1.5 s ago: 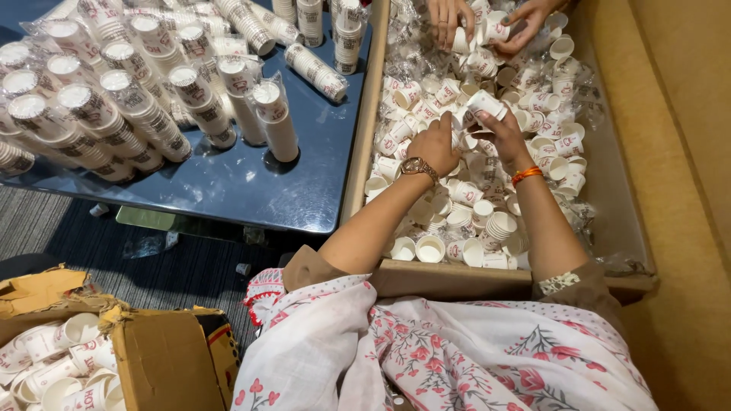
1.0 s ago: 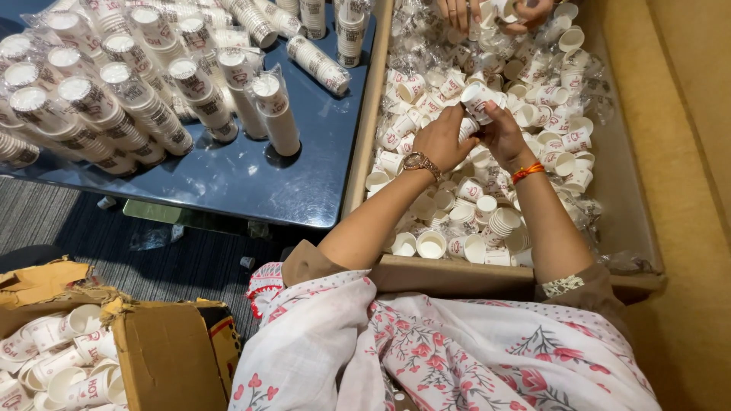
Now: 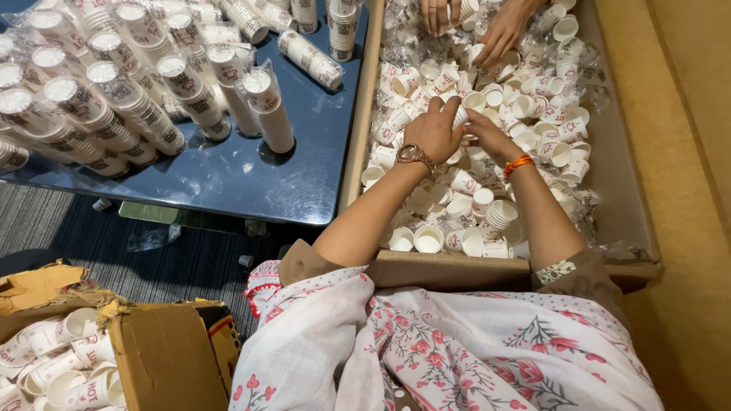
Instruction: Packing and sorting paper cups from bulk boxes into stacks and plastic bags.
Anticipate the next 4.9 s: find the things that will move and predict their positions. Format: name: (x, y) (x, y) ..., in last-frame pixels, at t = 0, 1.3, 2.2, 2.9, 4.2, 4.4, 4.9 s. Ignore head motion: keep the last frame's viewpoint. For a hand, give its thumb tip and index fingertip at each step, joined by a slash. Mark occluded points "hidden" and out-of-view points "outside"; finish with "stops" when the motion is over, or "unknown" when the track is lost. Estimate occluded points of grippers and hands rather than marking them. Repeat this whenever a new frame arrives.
tall stack of white paper cups: (457, 116) (460, 119) (458, 123) (463, 121) (458, 122) (460, 121) (478, 133)
left hand: (464, 129)/(458, 101) (467, 137)/(449, 99) (464, 137)/(454, 104) (471, 137)/(460, 101) (463, 138)/(456, 102) (466, 136)/(458, 100) (477, 151)/(475, 110)
right hand: (460, 132)/(453, 124) (483, 108)/(486, 100) (454, 146)/(449, 147) (425, 187)/(422, 170) (420, 185)/(420, 174) (458, 146)/(467, 124) (496, 106)/(483, 114)

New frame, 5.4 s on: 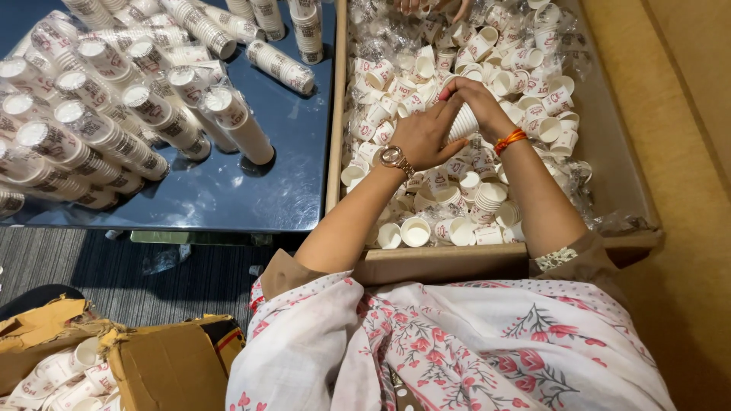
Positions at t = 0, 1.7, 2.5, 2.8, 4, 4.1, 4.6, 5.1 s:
tall stack of white paper cups: (460, 119) (455, 109) (438, 106) (436, 105) (454, 130) (459, 126) (473, 117) (467, 130)
white paper cup with red print: hidden hidden hidden hidden (449, 75) (455, 65) outside hidden
left hand: (463, 143)/(460, 96) (461, 129)/(449, 84) (447, 123)/(431, 79) (446, 122)/(430, 77) (468, 138)/(452, 108) (471, 137)/(455, 103) (479, 135)/(473, 85) (471, 140)/(466, 102)
right hand: (459, 94)/(446, 100) (420, 162)/(409, 148) (420, 216)/(393, 199) (426, 211)/(413, 197) (446, 86)/(447, 90) (448, 77)/(450, 83) outside (487, 61)/(498, 34)

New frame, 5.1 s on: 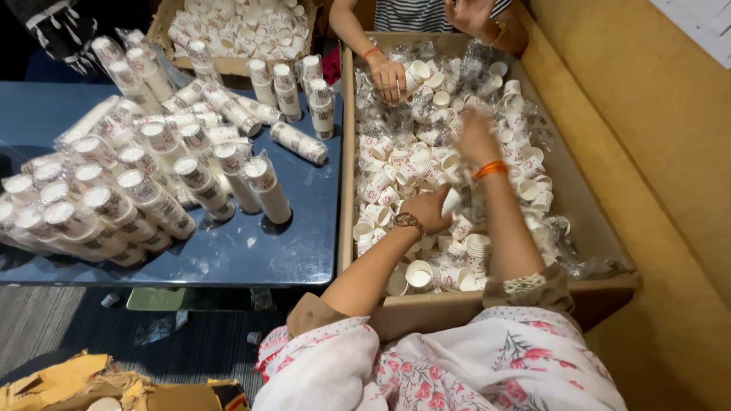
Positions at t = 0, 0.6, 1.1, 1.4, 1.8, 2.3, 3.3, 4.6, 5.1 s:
tall stack of white paper cups: (450, 202) hidden hidden hidden hidden (443, 194) (419, 159) (295, 245) (283, 250)
white paper cup with red print: hidden hidden hidden hidden (394, 205) (458, 169) hidden hidden hidden
left hand: (454, 211)/(448, 178) (439, 215)/(432, 209) (441, 227)/(433, 213) (437, 245)/(429, 225) (450, 227)/(444, 209) (449, 210)/(438, 171) (432, 171)/(406, 136) (315, 291)/(333, 260) (316, 305)/(313, 289)
right hand: (463, 146)/(471, 126) (402, 209)/(407, 219) (405, 209)/(405, 215) (402, 212)/(400, 216) (403, 211)/(398, 206) (459, 166)/(450, 165) (463, 152)/(448, 158) (385, 245)/(384, 211) (382, 233)/(373, 232)

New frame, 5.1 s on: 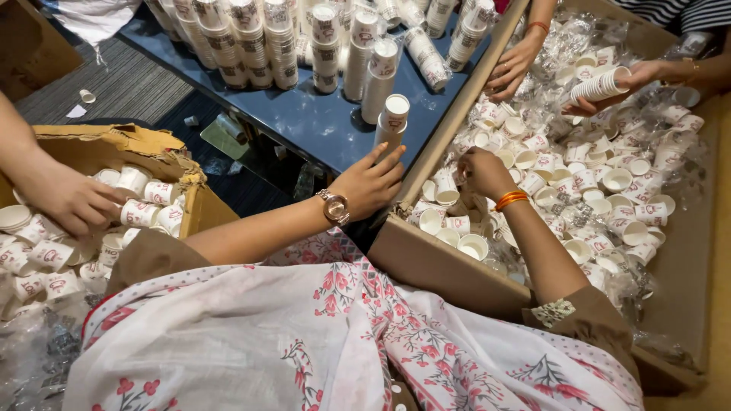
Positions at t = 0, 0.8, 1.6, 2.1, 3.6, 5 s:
tall stack of white paper cups: (389, 128) (372, 133) (353, 157) (358, 131) (353, 117) (353, 117)
clear plastic sleeve bag: hidden hidden hidden hidden (401, 181) (360, 204)
white paper cup with red print: hidden (360, 109) (428, 103) (461, 100) hidden hidden
left hand: (388, 192)/(393, 178) (375, 121)/(365, 83) (368, 141)/(361, 113) (376, 141)/(366, 94) (373, 156)/(345, 85) (365, 188)/(375, 176)
right hand: (469, 176)/(461, 171) (385, 120)/(418, 74) (359, 167)/(357, 145) (441, 104)/(449, 93) (446, 157)/(430, 147) (373, 170)/(368, 164)

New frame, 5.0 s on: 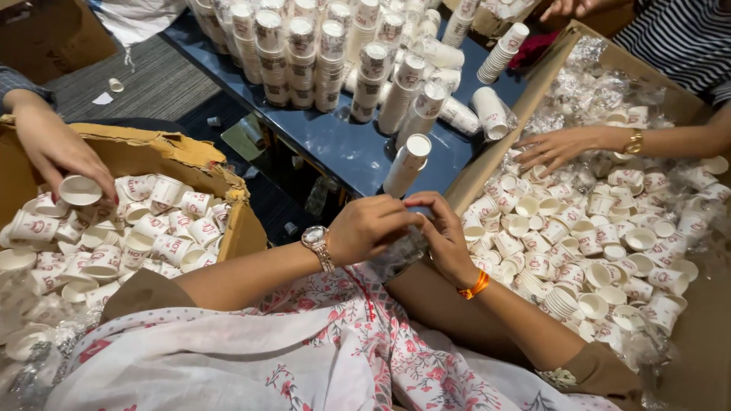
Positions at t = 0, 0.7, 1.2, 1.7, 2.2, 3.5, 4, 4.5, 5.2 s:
tall stack of white paper cups: (407, 166) (407, 166) (407, 166) (407, 166) (407, 166) (426, 166) (428, 220) (402, 227) (395, 206)
clear plastic sleeve bag: (400, 249) (413, 245) (420, 109) (415, 102) (421, 143) (431, 169) (427, 224) (401, 231) (392, 210)
left hand: (408, 234)/(420, 225) (389, 186)/(389, 191) (390, 124)/(391, 131) (399, 137)/(400, 131) (396, 147)/(389, 144) (382, 148)/(378, 151) (393, 149)/(392, 157) (405, 162)/(401, 164) (401, 170)/(399, 168)
right hand: (417, 218)/(411, 210) (423, 206)/(404, 215) (458, 144)/(447, 155) (428, 151)/(421, 167) (423, 169)/(416, 180) (399, 179)/(394, 179) (390, 170)/(386, 163) (392, 165)/(405, 165) (405, 158)/(410, 157)

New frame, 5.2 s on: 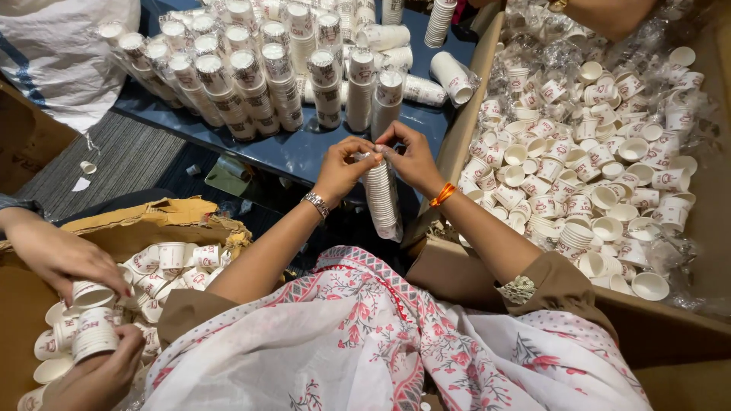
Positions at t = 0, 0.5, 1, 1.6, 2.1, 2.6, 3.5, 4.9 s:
tall stack of white paper cups: (383, 196) (373, 199) (354, 198) (385, 185) (326, 112) (316, 107) stops
clear plastic sleeve bag: (384, 199) (375, 201) (353, 203) (387, 188) (326, 110) (316, 107) stops
left hand: (377, 160)/(375, 159) (354, 142)/(353, 150) (352, 136)/(358, 150) (381, 183)/(392, 146) (345, 145)/(324, 130) (405, 139)/(384, 113) (575, 218)/(602, 188) (609, 187)/(580, 162)
right hand: (377, 148)/(381, 145) (360, 165)/(363, 150) (367, 145)/(372, 152) (380, 141)/(376, 138) (417, 169)/(412, 157) (590, 195)/(616, 174) (611, 208)/(615, 199) (568, 202)/(579, 191)

